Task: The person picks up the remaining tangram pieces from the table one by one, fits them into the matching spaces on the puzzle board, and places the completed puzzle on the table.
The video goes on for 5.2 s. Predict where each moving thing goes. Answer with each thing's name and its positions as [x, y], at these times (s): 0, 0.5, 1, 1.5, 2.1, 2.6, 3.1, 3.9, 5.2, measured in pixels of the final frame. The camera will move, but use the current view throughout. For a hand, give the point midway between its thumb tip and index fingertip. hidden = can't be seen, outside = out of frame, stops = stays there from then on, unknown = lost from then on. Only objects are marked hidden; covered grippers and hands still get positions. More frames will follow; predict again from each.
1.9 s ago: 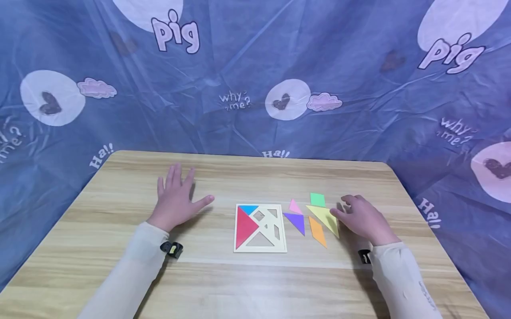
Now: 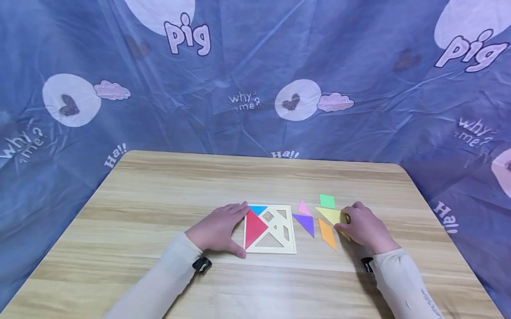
large yellow triangle tangram piece: [335, 217] [334, 217] [334, 217] [333, 216] [335, 216] [339, 215] [338, 216] [332, 209] [314, 207]
right hand: [346, 224] [346, 224] [346, 225] [347, 225] [349, 221] [354, 214] [353, 212] [345, 210] [328, 203]

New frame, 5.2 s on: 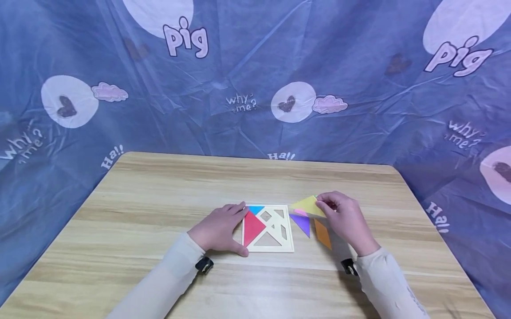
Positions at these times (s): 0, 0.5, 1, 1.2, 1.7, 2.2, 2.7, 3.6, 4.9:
large yellow triangle tangram piece: [310, 206] [294, 202] [281, 206] [279, 208] [271, 223] [267, 234] [267, 238] [268, 242] [268, 243]
right hand: [323, 203] [308, 198] [295, 202] [293, 205] [283, 219] [277, 229] [278, 233] [280, 239] [280, 241]

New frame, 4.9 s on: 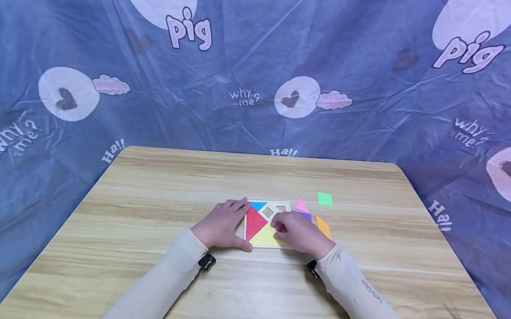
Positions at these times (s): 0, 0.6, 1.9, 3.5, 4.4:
right hand: [281, 236] [281, 228] [327, 224] [329, 231] [329, 226]

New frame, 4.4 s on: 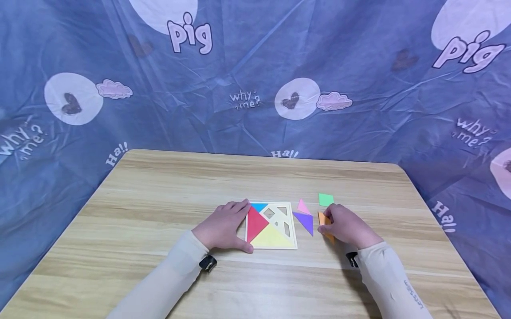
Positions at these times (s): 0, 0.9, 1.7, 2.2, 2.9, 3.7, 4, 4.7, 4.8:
orange parallelogram tangram piece: [326, 224] [324, 222] [328, 226] [327, 224] [322, 210] [319, 203] [320, 205] [312, 204] [311, 204]
right hand: [329, 227] [328, 223] [333, 220] [331, 219] [331, 206] [331, 201] [331, 200] [324, 200] [322, 201]

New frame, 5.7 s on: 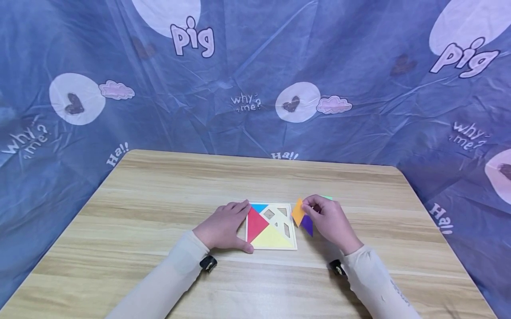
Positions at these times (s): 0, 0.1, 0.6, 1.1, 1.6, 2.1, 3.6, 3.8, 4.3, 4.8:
orange parallelogram tangram piece: [298, 212] [295, 214] [290, 219] [288, 227] stops
right hand: [308, 209] [305, 211] [299, 215] [294, 222] [295, 230] [295, 234] [321, 208] [324, 208] [330, 210] [331, 214]

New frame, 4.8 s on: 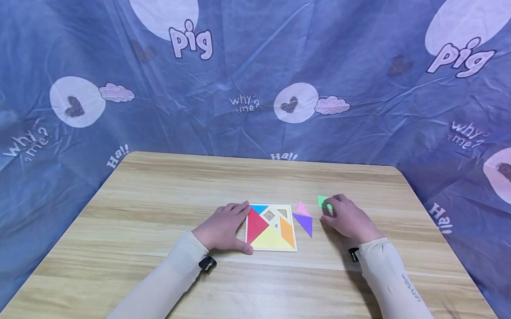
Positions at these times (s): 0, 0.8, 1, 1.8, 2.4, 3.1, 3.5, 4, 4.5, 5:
green square tangram piece: [324, 202] [322, 206] [322, 207] [323, 209] [320, 212] [319, 205] [319, 204] [317, 201] [313, 199] [308, 198]
right hand: [329, 214] [327, 216] [329, 212] [333, 214] [331, 216] [331, 204] [329, 198] [328, 197] [326, 195] [320, 195]

